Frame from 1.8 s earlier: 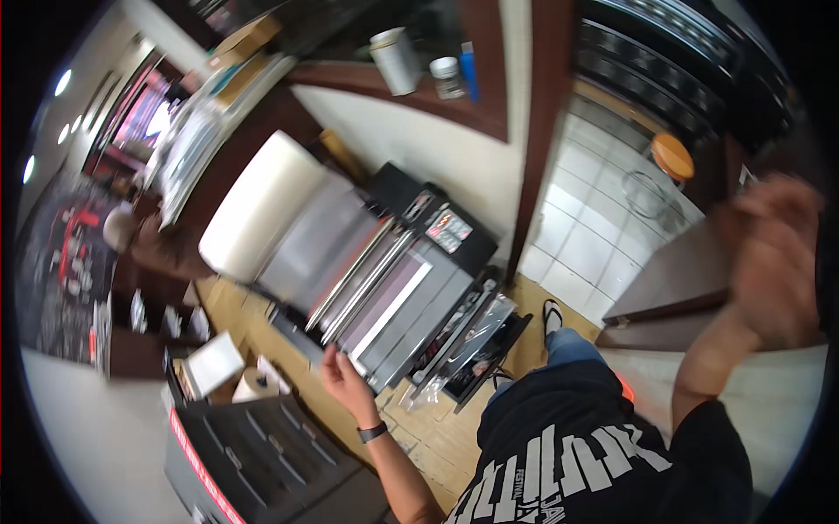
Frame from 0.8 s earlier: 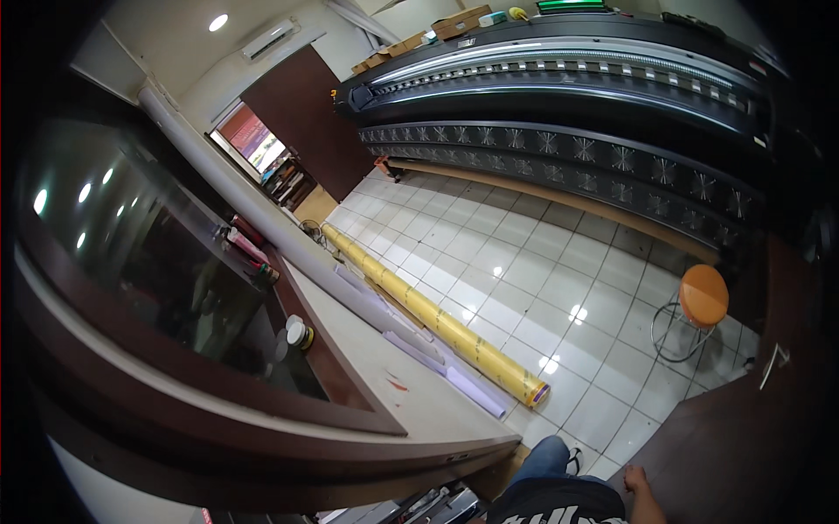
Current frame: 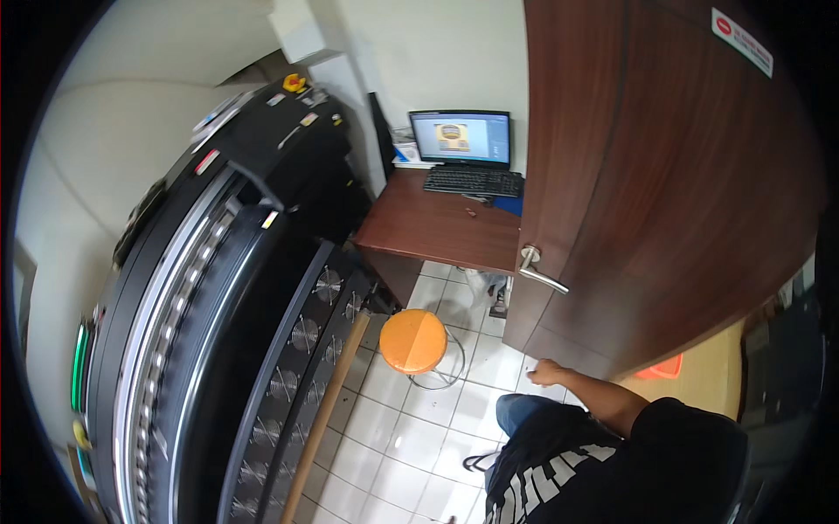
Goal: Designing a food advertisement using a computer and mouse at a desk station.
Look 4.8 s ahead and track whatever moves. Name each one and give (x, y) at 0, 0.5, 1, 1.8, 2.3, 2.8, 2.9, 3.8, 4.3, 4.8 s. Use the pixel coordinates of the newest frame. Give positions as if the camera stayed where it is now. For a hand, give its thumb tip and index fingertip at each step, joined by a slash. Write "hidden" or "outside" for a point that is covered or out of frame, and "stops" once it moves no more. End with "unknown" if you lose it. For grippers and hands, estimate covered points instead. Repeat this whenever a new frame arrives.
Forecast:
orange round stool: (413, 341) (413, 341) (420, 347) (374, 169) hidden hidden hidden hidden hidden hidden
left hand: (388, 511)/(387, 515) (397, 409)/(399, 410) (403, 363)/(405, 370) (244, 229)/(251, 208) unknown
right hand: (525, 376)/(536, 384) (535, 390)/(539, 398) (450, 361)/(462, 367) (418, 163)/(428, 137) (471, 181)/(491, 158) (491, 182)/(510, 158) (525, 175)/(538, 168) (541, 199)/(547, 192) stops

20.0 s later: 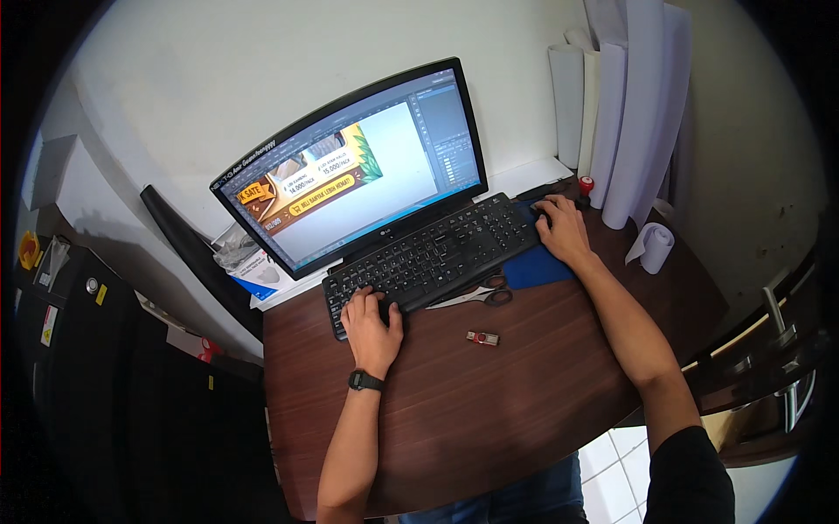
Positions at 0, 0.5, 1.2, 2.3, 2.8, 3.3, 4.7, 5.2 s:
left hand: (392, 307)/(380, 296) (393, 306)/(382, 295) (392, 303)/(376, 293) (403, 305)/(381, 294) (403, 305)/(379, 288) (407, 308)/(390, 296) (409, 309)/(396, 303) (412, 310)/(399, 311)

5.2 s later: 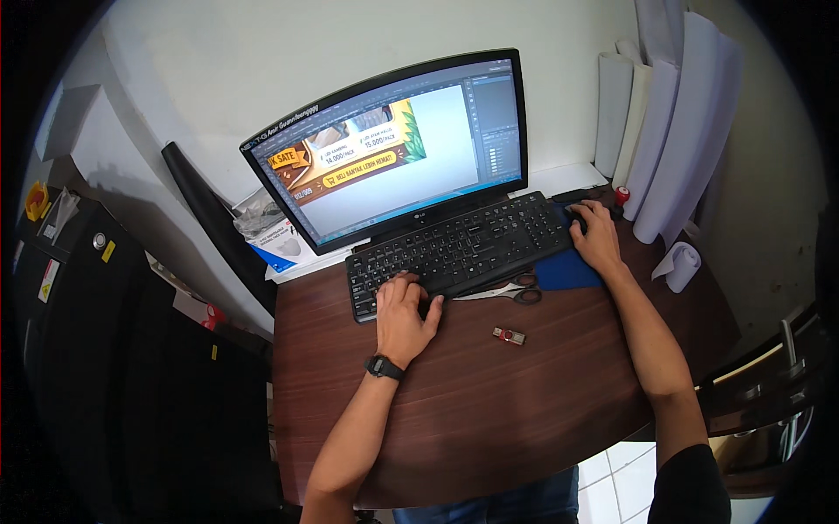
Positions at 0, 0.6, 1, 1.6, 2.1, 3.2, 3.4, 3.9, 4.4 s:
left hand: (437, 299)/(423, 298) (442, 299)/(427, 292) (449, 299)/(434, 290) stops
right hand: (576, 223)/(575, 206) (581, 223)/(578, 206) (585, 223)/(581, 206) (586, 222)/(582, 207) (584, 222)/(582, 206) (588, 218)/(586, 201) (581, 222)/(584, 205) (581, 205)/(588, 195) (586, 221)/(594, 200)

